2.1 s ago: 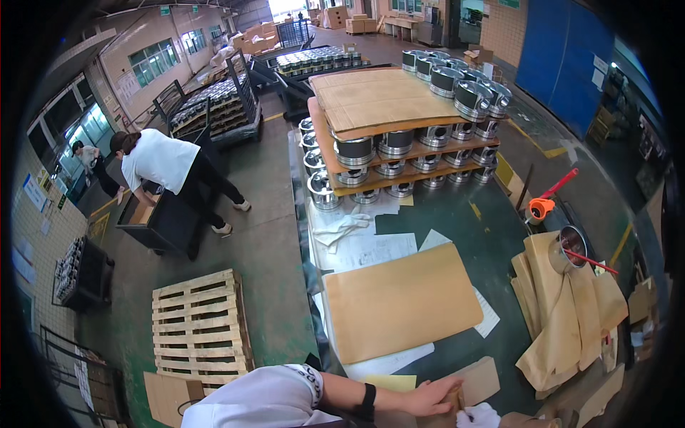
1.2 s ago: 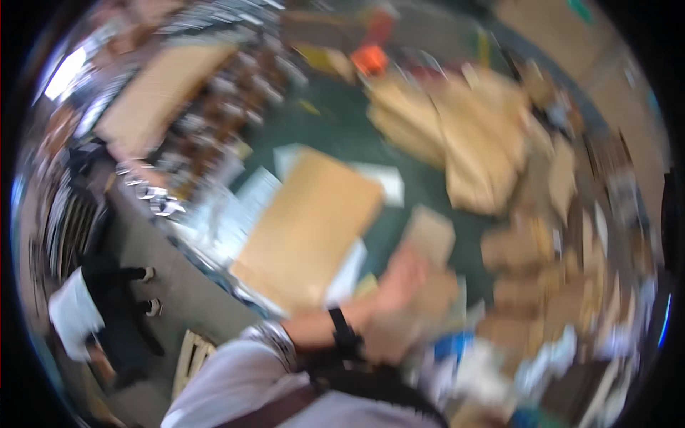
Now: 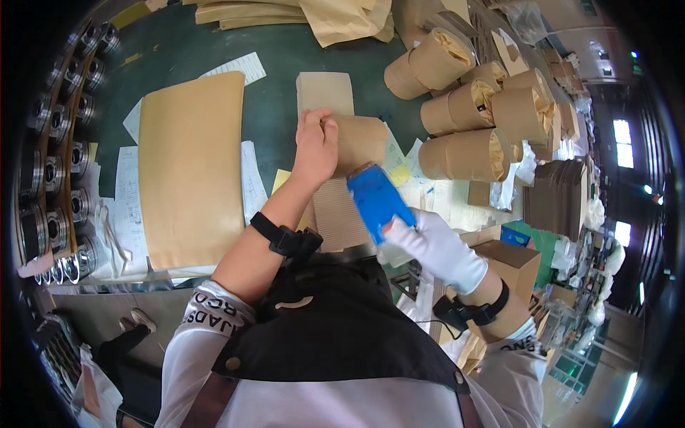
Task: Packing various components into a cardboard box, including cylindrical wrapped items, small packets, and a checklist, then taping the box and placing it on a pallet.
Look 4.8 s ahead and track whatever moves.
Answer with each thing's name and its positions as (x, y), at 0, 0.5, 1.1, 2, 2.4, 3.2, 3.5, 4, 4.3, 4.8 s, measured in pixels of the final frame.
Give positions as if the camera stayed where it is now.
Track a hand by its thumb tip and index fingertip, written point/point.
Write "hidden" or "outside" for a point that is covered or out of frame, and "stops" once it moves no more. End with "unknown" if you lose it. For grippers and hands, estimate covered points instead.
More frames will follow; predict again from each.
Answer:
cardboard-wrapped cylinder: (355, 146) (346, 158) (378, 181) (439, 300) (506, 322) (491, 247) (503, 253) stops
blue tape dispenser: (381, 209) (381, 181) (402, 187) stops
left hand: (331, 122)/(330, 113) (325, 162)/(299, 132) (363, 187)/(330, 137) (451, 260)/(449, 280) (526, 287)/(515, 310) (491, 294)/(495, 294) (490, 295)/(495, 293) (498, 281)/(496, 269) (487, 280)/(484, 256) (507, 291)/(502, 283)
right hand: (387, 224)/(385, 233) (401, 143)/(385, 140) (419, 182)/(411, 136) (462, 317)/(457, 291) (499, 338)/(502, 323) (484, 255)/(487, 252) (511, 274)/(507, 274) (481, 295)/(480, 294) (487, 287)/(483, 288) (479, 276)/(475, 274)

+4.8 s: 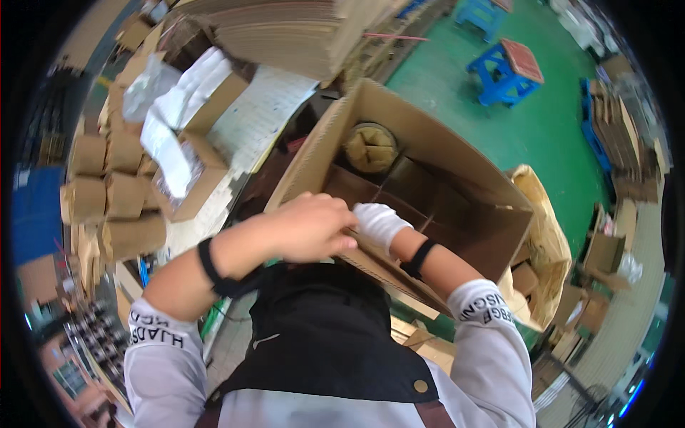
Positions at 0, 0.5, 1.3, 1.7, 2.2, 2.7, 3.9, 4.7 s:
cardboard-wrapped cylinder: (84, 200) (84, 200) (83, 194) (109, 218) (343, 178) (338, 193) hidden hidden
cardboard-wrapped cylinder: (121, 240) (121, 240) (131, 228) (122, 238) (100, 241) (186, 164) (415, 176) (413, 174)
left hand: (347, 246)/(348, 228) (149, 273)/(130, 266) (142, 237)/(133, 237) (123, 241)/(120, 242) (83, 262)/(83, 247) (160, 199)/(156, 174) (417, 233)/(414, 210) (96, 143)/(94, 153)
right hand: (354, 222)/(355, 221) (479, 309)/(467, 283) (85, 217)/(90, 202) (94, 220)/(115, 200) (350, 200)/(357, 189) (331, 212)/(349, 210) (389, 330)/(393, 304) (130, 214)/(132, 208)

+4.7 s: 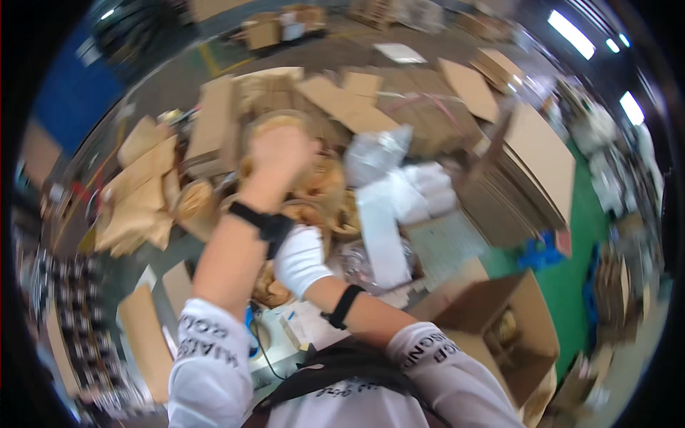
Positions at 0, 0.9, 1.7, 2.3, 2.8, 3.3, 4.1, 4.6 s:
cardboard-wrapped cylinder: (303, 221) (536, 351) (479, 357) stops
cardboard-wrapped cylinder: (278, 134) hidden (536, 337) (519, 346) hidden hidden (516, 350) (516, 350)
cardboard-wrapped cylinder: (320, 181) (320, 181) (320, 181) (320, 181) (320, 181) (335, 175) (510, 377) (493, 376)
large open cardboard box with dividers: (498, 337) (498, 337) (498, 337) (498, 337) (498, 337) (498, 337) (498, 337) (512, 340)
right hand: (285, 254)/(289, 248) (536, 357)/(535, 355) (514, 387)/(513, 384) (512, 409)/(518, 399) (390, 252)/(386, 240) (313, 190)/(328, 195) (509, 373)/(512, 380) (540, 367)/(545, 367)

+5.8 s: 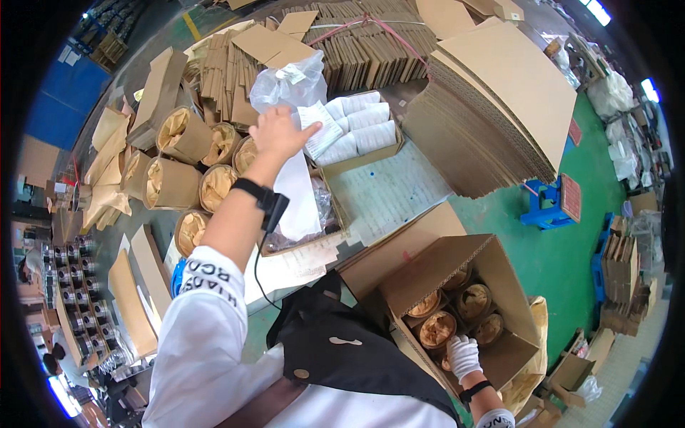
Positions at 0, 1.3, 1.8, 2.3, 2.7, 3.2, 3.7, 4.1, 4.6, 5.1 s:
long white printed label strip: (298, 171) (215, 159) stops
small cardboard box of white packets: (359, 131) (356, 134) (362, 161) (381, 176) (369, 178) stops
small cardboard box of clear bagged parts: (307, 212) (296, 220) (284, 228) stops
white wrapped packet: hidden hidden hidden hidden (387, 209) (385, 209) (383, 197) (441, 304) (452, 258) (447, 267)
white wrapped packet: hidden hidden hidden hidden (365, 199) (370, 198) (373, 195) (421, 286) (436, 330) (469, 298)
left hand: (310, 123)/(287, 112) (302, 255)/(304, 249) (286, 220)/(285, 206) (346, 170)/(336, 181) (354, 186)/(342, 182) (376, 206)/(370, 193) (388, 218)/(379, 174) (434, 303)/(439, 255) (443, 329)/(443, 318) (481, 354)/(475, 345)
right hand: (453, 350)/(451, 347) (373, 168)/(378, 168) (387, 205)/(388, 206) (413, 203)/(410, 203) (399, 179)/(402, 180) (393, 202)/(396, 196) (384, 200)/(389, 196) (468, 295)/(444, 273) (448, 262)/(446, 267) (457, 297)/(461, 290)

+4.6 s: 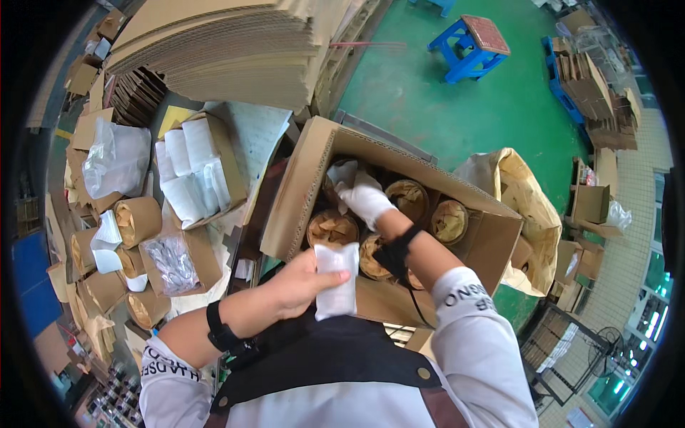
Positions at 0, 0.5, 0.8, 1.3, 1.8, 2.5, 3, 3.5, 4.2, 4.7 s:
white wrapped packet: (342, 174) (343, 189) stops
white wrapped packet: (336, 280) (400, 198) hidden hidden hidden (396, 204) stops
white wrapped packet: hidden hidden (186, 151) (169, 158) (150, 167) (442, 220) stops
white wrapped packet: hidden hidden (164, 161) (159, 165) (154, 168) (360, 260) (335, 242) hidden hidden (326, 238)
white wrapped packet: hidden hidden hidden hidden hidden hidden hidden (166, 166) (176, 174) (279, 231)
left hand: (348, 273)/(349, 256) (413, 282)/(414, 264) (173, 168)/(172, 161) (199, 136)/(197, 129) (173, 181)/(162, 158) (367, 253)/(371, 249) (340, 328)/(341, 289) (197, 202)/(178, 179) (204, 233)/(190, 207) (172, 228)/(173, 206)
right hand: (335, 184)/(344, 187) (387, 205)/(389, 194) (340, 202)/(345, 196) (223, 151)/(204, 124) (153, 189)/(146, 168) (440, 216)/(443, 213) (330, 247)/(324, 236) (193, 174)/(211, 180) (183, 182)/(179, 165) (308, 262)/(312, 170)

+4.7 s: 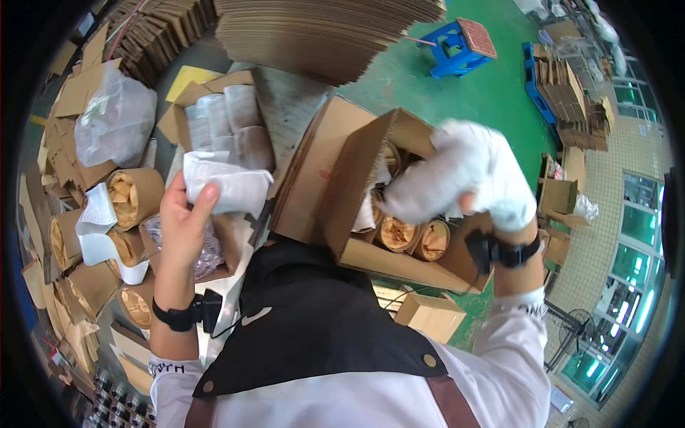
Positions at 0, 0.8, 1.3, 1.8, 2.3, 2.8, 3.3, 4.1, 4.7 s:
long white printed label strip: (100, 230) (100, 230) (100, 230) (101, 228) (114, 228) (108, 200) (101, 262) (226, 376) (320, 292)
white wrapped packet: (430, 184) (405, 221) (399, 230) stops
white wrapped packet: (227, 184) (433, 233) (432, 233) (434, 241) stops
left hand: (221, 188)/(215, 164) (440, 234)/(417, 217) (360, 274)/(359, 241) (112, 216)/(95, 221) (103, 209)/(102, 218) (128, 178)/(125, 196) (96, 291)/(92, 271) (227, 394)/(249, 370) (286, 308)/(324, 284)
right hand: (464, 209)/(432, 140) (429, 244)/(424, 221) (433, 234)/(433, 232) (483, 208)/(472, 212) (391, 225)/(379, 197) (379, 283)/(364, 276) (454, 290)/(451, 272) (288, 381)/(270, 380) (365, 297)/(365, 299)

